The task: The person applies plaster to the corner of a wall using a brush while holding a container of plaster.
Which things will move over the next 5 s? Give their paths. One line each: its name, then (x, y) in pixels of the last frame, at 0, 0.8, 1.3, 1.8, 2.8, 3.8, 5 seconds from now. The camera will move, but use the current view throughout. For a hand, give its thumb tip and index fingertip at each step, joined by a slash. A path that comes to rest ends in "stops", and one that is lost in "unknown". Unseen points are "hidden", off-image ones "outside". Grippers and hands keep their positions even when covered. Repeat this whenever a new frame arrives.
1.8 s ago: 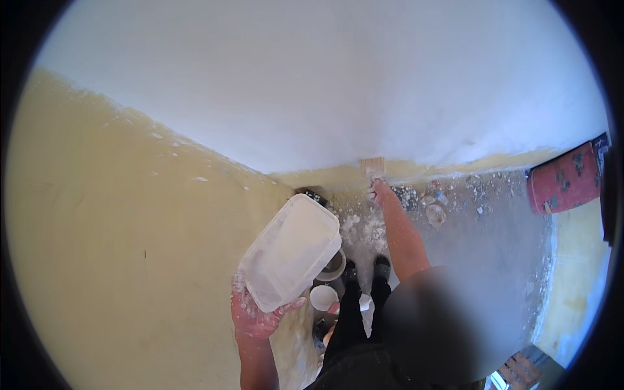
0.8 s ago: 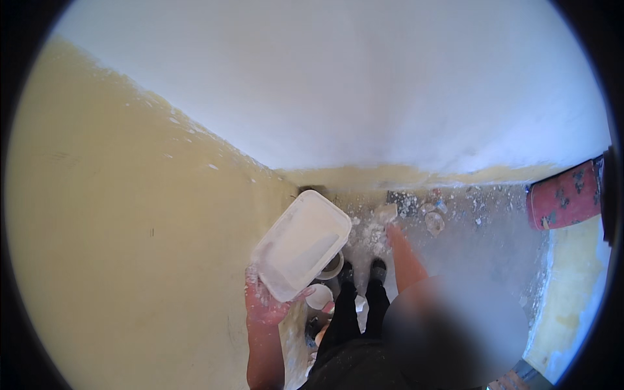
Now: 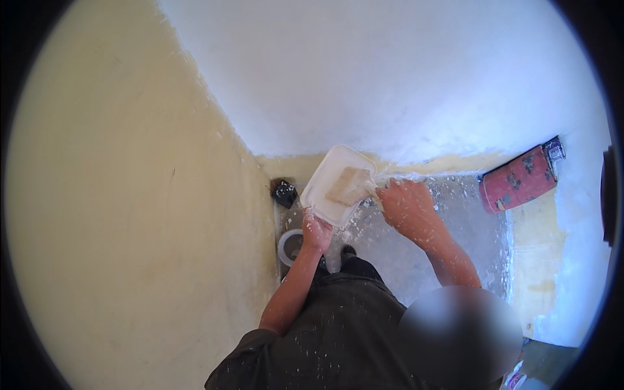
rectangular plastic plaster container: (336, 185) (338, 185) (329, 99) outside outside (338, 41) (307, 74)
wide plaster brush: (353, 187) (345, 190) (357, 52) hidden hidden outside (342, 71)
left hand: (308, 204)/(318, 191) (303, 198)/(324, 184) (287, 98)/(318, 91) outside outside (277, 48)/(314, 41) (246, 88)/(287, 77)
right hand: (389, 204)/(387, 197) (385, 206)/(383, 194) (395, 110)/(395, 76) unknown

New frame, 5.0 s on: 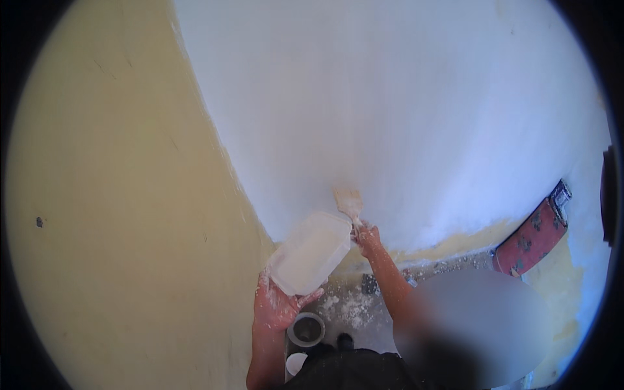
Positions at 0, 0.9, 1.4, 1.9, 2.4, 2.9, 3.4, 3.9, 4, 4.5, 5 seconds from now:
rectangular plastic plaster container: (309, 253) (324, 254) (324, 272) (303, 283) (307, 283) (302, 289) (316, 283) (309, 287) (309, 289) (303, 292) (310, 285)
wide plaster brush: (349, 205) (387, 21) (371, 213) (365, 193) (357, 168) (359, 242) (385, 180) (360, 234) (359, 243) (351, 219) (358, 230)
left hand: (269, 265)/(296, 252) (274, 264)/(304, 252) (273, 283)/(302, 271) (262, 289)/(291, 276) (265, 288)/(289, 279) (262, 297)/(281, 287) (275, 292)/(296, 280) (274, 295)/(287, 284) (271, 295)/(287, 285) (267, 303)/(283, 290) (292, 296)/(288, 283)
right hand: (354, 222)/(355, 218) (373, 25)/(372, 24) (371, 221)/(368, 223) (366, 74)/(351, 76) (358, 192)/(352, 192) (355, 245)/(353, 248) (382, 185)/(372, 180) (360, 243)/(360, 248) (359, 251)/(358, 255) (351, 229)/(352, 230) (358, 241)/(357, 244)

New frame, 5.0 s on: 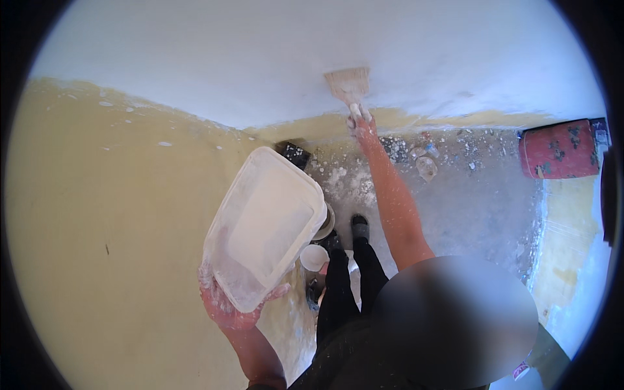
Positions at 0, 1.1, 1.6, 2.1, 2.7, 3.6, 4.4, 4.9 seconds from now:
rectangular plastic plaster container: (264, 227) (260, 224) (256, 227) (287, 214) (298, 219) (275, 229) hidden hidden
wide plaster brush: (349, 88) (379, 63) (368, 152) (411, 206) (292, 260) (273, 261) hidden hidden
left hand: (226, 277)/(229, 228) (215, 284)/(224, 221) (196, 275)/(217, 227) (247, 241)/(267, 215) (260, 238)/(284, 215) (236, 252)/(264, 221) unknown
right hand: (351, 106)/(350, 110) (386, 91)/(380, 89) (371, 160)/(370, 158) (423, 246)/(425, 226) (335, 282)/(336, 274) (335, 278)/(331, 265) unknown

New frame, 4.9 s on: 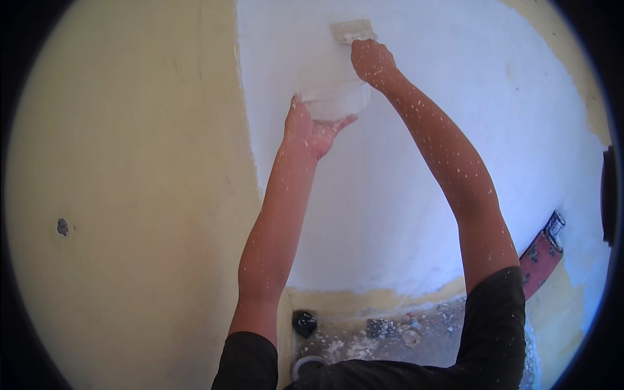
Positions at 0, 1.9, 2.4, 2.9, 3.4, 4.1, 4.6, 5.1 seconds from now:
rectangular plastic plaster container: (334, 99) (364, 222) (366, 221) (362, 227) (357, 232) (346, 250) (342, 255) (338, 259)
wide plaster brush: (354, 34) (369, 108) (366, 124) (362, 139) (368, 74) (363, 172) (372, 142) (361, 125)
left hand: (297, 92)/(321, 89) (325, 224)/(352, 218) (323, 225)/(350, 218) (320, 230)/(347, 226) (317, 239)/(340, 232) (316, 250)/(333, 246) (302, 259)/(318, 253) (301, 265)/(317, 259)
right hand: (358, 48)/(359, 53) (383, 97)/(381, 94) (359, 19)/(362, 21) (372, 159)/(372, 160) (379, 60)/(377, 59) (366, 200)/(367, 199) (372, 138)/(375, 133) (362, 154)/(362, 151)

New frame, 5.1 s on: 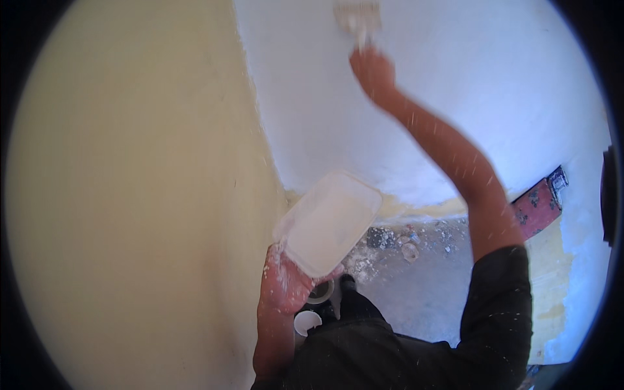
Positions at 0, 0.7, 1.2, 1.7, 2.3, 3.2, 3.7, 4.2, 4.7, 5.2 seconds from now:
rectangular plastic plaster container: (328, 223) (320, 225) (316, 240) (311, 244) (320, 247) (317, 243) (318, 240) (310, 240) (288, 252) (291, 253)
wide plaster brush: (359, 21) (360, 79) (350, 57) (348, 190) (350, 194) (351, 198) (373, 111) (350, 192) (312, 146) (325, 117)
left hand: (279, 240)/(300, 220) (261, 244)/(291, 221) (264, 258)/(287, 237) (265, 260)/(280, 243) (269, 261)/(292, 240) (279, 254)/(288, 242) (273, 255)/(290, 235) (263, 246)/(282, 235) (248, 272)/(262, 251) (251, 272)/(267, 253)
right hand: (361, 60)/(361, 56) (361, 64)/(350, 67) (356, 52)/(349, 49) (343, 192)/(341, 192) (376, 87)/(363, 87) (351, 196)/(350, 197) (376, 125)/(369, 136) (351, 202)/(348, 210) (304, 148)/(309, 148) (327, 138)/(318, 138)

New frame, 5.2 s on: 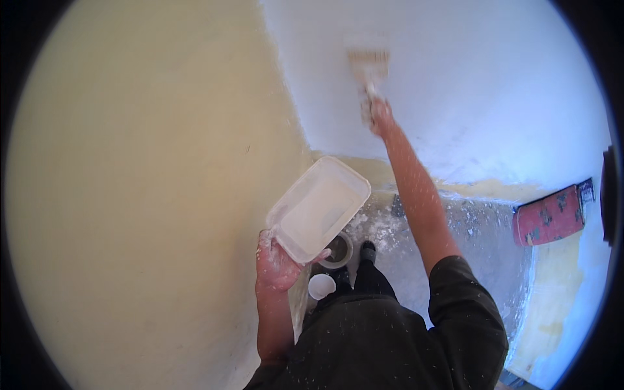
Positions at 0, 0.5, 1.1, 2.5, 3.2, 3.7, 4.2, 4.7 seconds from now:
rectangular plastic plaster container: (319, 209) (332, 214) (341, 209) (319, 198) (319, 54) (328, 45) (335, 45) (339, 43)
wide plaster brush: (370, 68) (426, 230) (349, 223) (346, 185) hidden outside hidden hidden
left hand: (270, 226)/(292, 206) (297, 228)/(317, 214) (308, 221)/(325, 208) (286, 208)/(311, 187) (263, 67)/(299, 47) (276, 54)/(310, 42) (280, 57)/(316, 47) (280, 62)/(313, 49)
right hand: (371, 91)/(361, 90) (423, 244)/(420, 242) (381, 236)/(386, 231) (367, 220)/(366, 208) unknown

